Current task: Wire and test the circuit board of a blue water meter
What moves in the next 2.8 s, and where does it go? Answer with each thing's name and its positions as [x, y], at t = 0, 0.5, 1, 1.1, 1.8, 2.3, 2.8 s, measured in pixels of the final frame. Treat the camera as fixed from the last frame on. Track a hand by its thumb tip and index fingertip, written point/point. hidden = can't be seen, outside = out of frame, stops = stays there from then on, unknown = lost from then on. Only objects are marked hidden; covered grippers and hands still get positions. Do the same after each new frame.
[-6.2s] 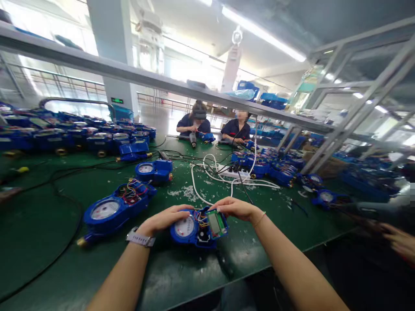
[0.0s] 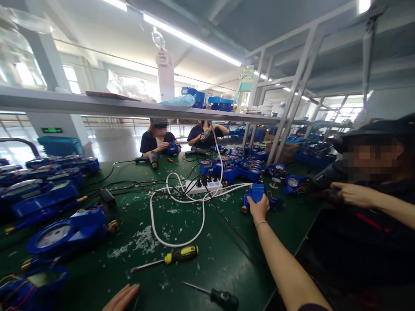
blue water meter: [257, 197] [247, 188] [247, 184] stops
blue water meter: [29, 289] [29, 289] [29, 289] [29, 289] outside [75, 302] outside
right hand: [250, 196]/[264, 193] [239, 195]/[234, 186] [234, 189]/[236, 181] [231, 190]/[234, 180] outside outside outside

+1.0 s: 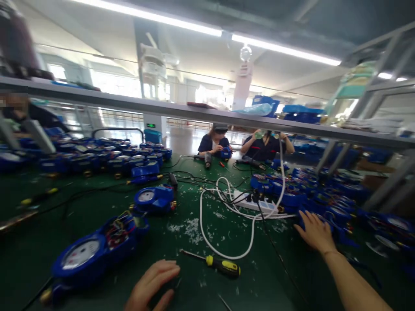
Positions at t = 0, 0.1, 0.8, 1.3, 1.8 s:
blue water meter: [99, 248] [99, 248] [112, 250] [120, 259] outside
right hand: [296, 222]/[300, 212] [292, 221]/[297, 210] [122, 276]/[138, 253] [115, 261]/[130, 249] outside/[169, 289]

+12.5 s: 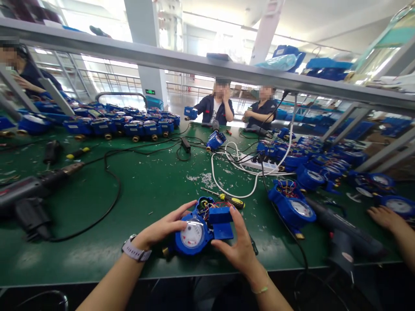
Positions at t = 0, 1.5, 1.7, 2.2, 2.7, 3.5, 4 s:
blue water meter: [202, 230] [210, 220] [209, 220] [208, 221] [203, 225] [198, 227] [196, 230]
left hand: [187, 223]/[195, 202] [193, 223]/[193, 201] [193, 239]/[192, 214] [198, 245]/[199, 219] [204, 268]/[196, 230] [187, 253]/[190, 241] [190, 255]/[191, 246]
right hand: [215, 238]/[232, 209] [222, 271]/[219, 254] [210, 281]/[204, 258] [219, 276]/[217, 266] [219, 256]/[218, 254] [228, 258]/[230, 273] [228, 260]/[226, 270]

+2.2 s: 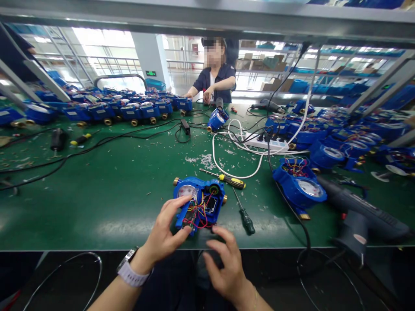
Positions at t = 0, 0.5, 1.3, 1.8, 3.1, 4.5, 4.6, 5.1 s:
blue water meter: [199, 200] [196, 205] [191, 206] [190, 209] stops
left hand: [188, 223]/[189, 198] [195, 244]/[189, 209] [179, 230]/[183, 219] [183, 232]/[186, 224] [190, 225]/[191, 231] [190, 238]/[194, 237] [190, 237]/[193, 238] [176, 219]/[177, 223]
right hand: [210, 252]/[208, 243] [214, 233]/[212, 232] [221, 236]/[223, 250] [220, 238]/[219, 246] [184, 294]/[206, 230] [198, 265]/[200, 250] [199, 265]/[200, 250] [201, 268]/[204, 253]

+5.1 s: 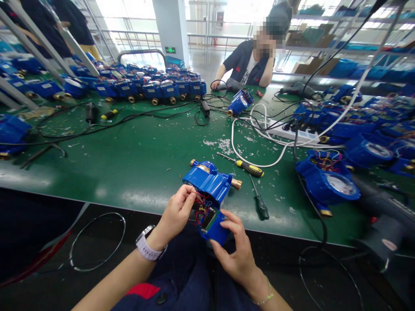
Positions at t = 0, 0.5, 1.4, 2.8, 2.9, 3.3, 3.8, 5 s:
blue water meter: [208, 188] [209, 187] [217, 183] [221, 177] stops
left hand: [196, 193]/[196, 197] [200, 192]/[198, 195] [222, 209]/[234, 201] [208, 193]/[202, 186] [206, 188]/[200, 180] [207, 185]/[203, 189] [198, 176]/[193, 181] [219, 229]/[216, 221]
right hand: [217, 238]/[221, 226] [221, 231]/[214, 222] [242, 238]/[235, 225] [223, 215]/[228, 217] [223, 212]/[228, 207] [217, 213]/[221, 196] [219, 214]/[220, 195] [223, 224]/[219, 224]

